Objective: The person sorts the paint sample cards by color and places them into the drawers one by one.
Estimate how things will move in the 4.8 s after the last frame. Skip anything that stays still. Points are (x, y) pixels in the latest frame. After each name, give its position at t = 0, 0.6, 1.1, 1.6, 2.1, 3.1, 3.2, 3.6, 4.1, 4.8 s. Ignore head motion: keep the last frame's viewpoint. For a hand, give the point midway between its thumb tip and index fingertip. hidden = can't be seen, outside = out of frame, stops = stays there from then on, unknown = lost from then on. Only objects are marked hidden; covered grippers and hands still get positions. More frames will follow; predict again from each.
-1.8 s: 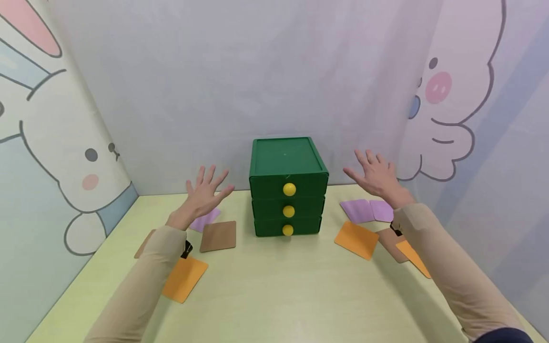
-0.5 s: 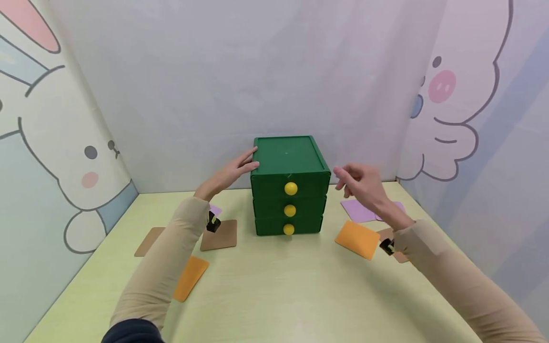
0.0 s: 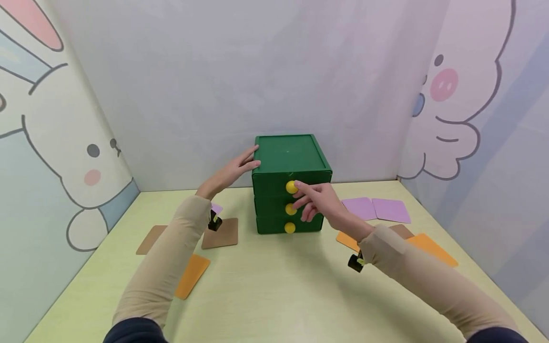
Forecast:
green top drawer with yellow knob: (292, 185) (292, 186) (293, 190) (295, 193) (296, 198) (299, 207) stops
orange paint sample card: (350, 241) (350, 241) (350, 241) (350, 241) (350, 241) (350, 241) (350, 241) (350, 241) (357, 236) (362, 217)
right hand: (295, 191) (288, 194) (289, 199) (291, 206) (293, 215) (299, 236) (302, 239) (360, 192) (357, 240) (363, 220)

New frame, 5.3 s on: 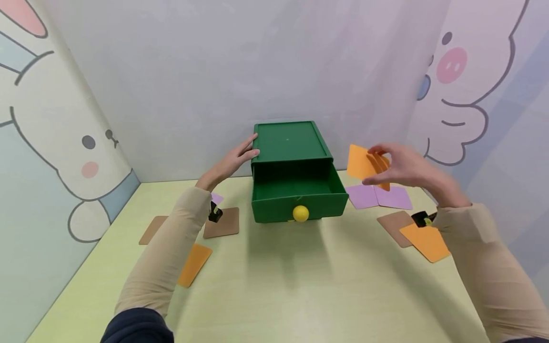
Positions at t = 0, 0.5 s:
orange paint sample card: (368, 167) (336, 160)
right hand: (368, 169) (336, 162)

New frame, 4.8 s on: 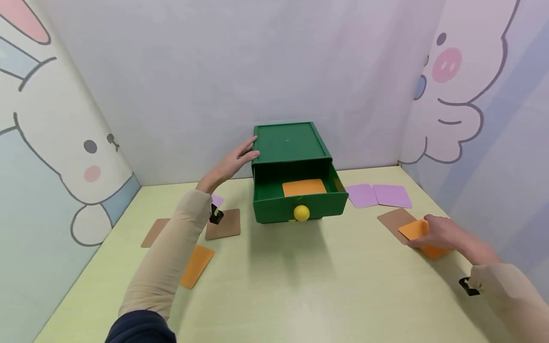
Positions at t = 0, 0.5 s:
orange paint sample card: (425, 239) (404, 214)
right hand: (423, 238) (401, 210)

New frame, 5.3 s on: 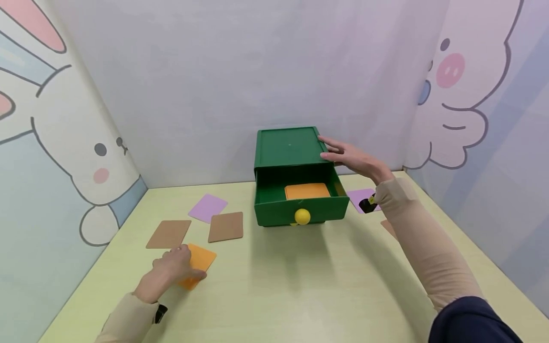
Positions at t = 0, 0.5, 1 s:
orange paint sample card: (193, 265) (206, 248) (216, 213)
left hand: (192, 271) (200, 256) (212, 215)

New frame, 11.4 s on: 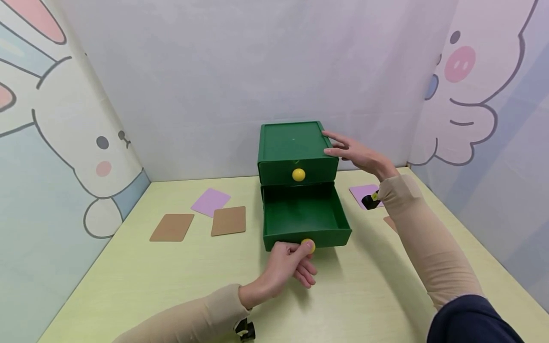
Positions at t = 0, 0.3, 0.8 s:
left hand: (317, 256) (315, 258) (297, 264)

